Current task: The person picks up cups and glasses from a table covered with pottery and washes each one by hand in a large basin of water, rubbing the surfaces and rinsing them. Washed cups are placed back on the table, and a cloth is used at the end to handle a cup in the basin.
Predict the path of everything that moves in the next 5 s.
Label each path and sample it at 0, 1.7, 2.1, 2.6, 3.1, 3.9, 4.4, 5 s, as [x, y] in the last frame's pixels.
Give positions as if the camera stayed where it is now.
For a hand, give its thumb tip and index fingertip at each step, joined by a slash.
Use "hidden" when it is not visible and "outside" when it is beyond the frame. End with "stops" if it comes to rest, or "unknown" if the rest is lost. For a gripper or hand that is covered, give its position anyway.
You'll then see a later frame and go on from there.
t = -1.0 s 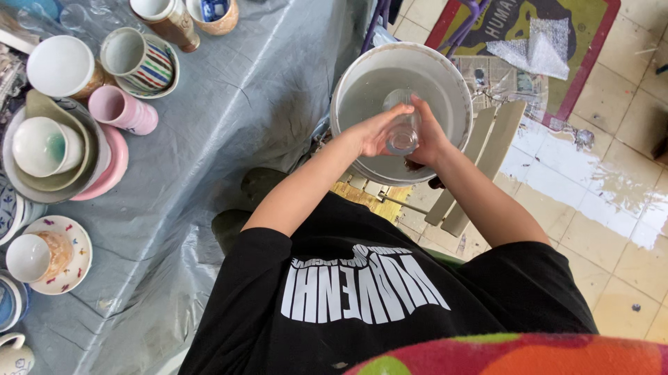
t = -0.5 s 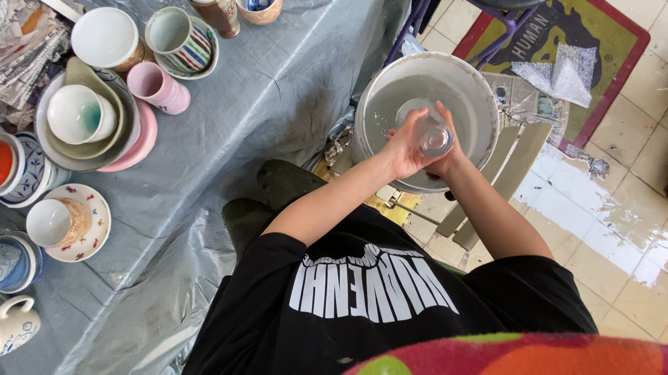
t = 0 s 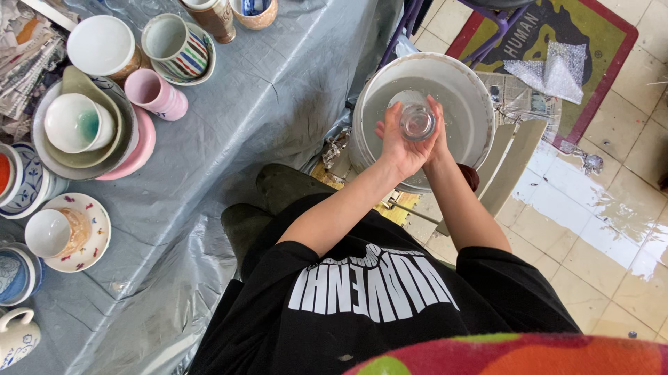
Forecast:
clear drinking glass: [416, 121] outside outside outside stops
left hand: [395, 101]/[429, 106] outside outside outside outside outside unknown
right hand: [436, 102]/[403, 105] outside outside outside outside outside outside outside

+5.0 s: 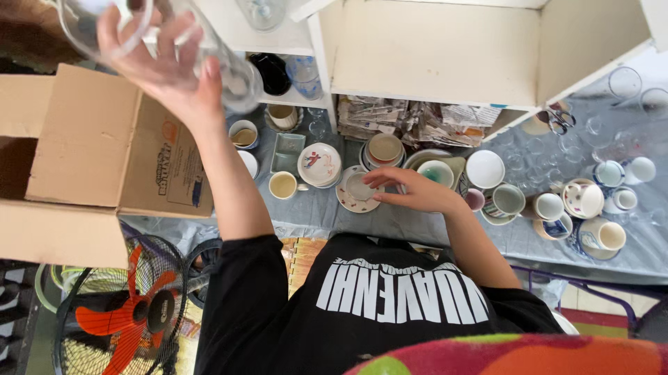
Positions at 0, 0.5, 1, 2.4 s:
tall clear flared glass: [167, 50] [453, 196] [550, 332] [497, 335]
left hand: [217, 61]/[125, 38] [458, 238]/[449, 173] [525, 342]/[545, 300] [518, 321]/[507, 322]
right hand: [376, 201]/[364, 176] [431, 237]/[453, 193] [515, 343]/[549, 332] [478, 350]/[496, 344]

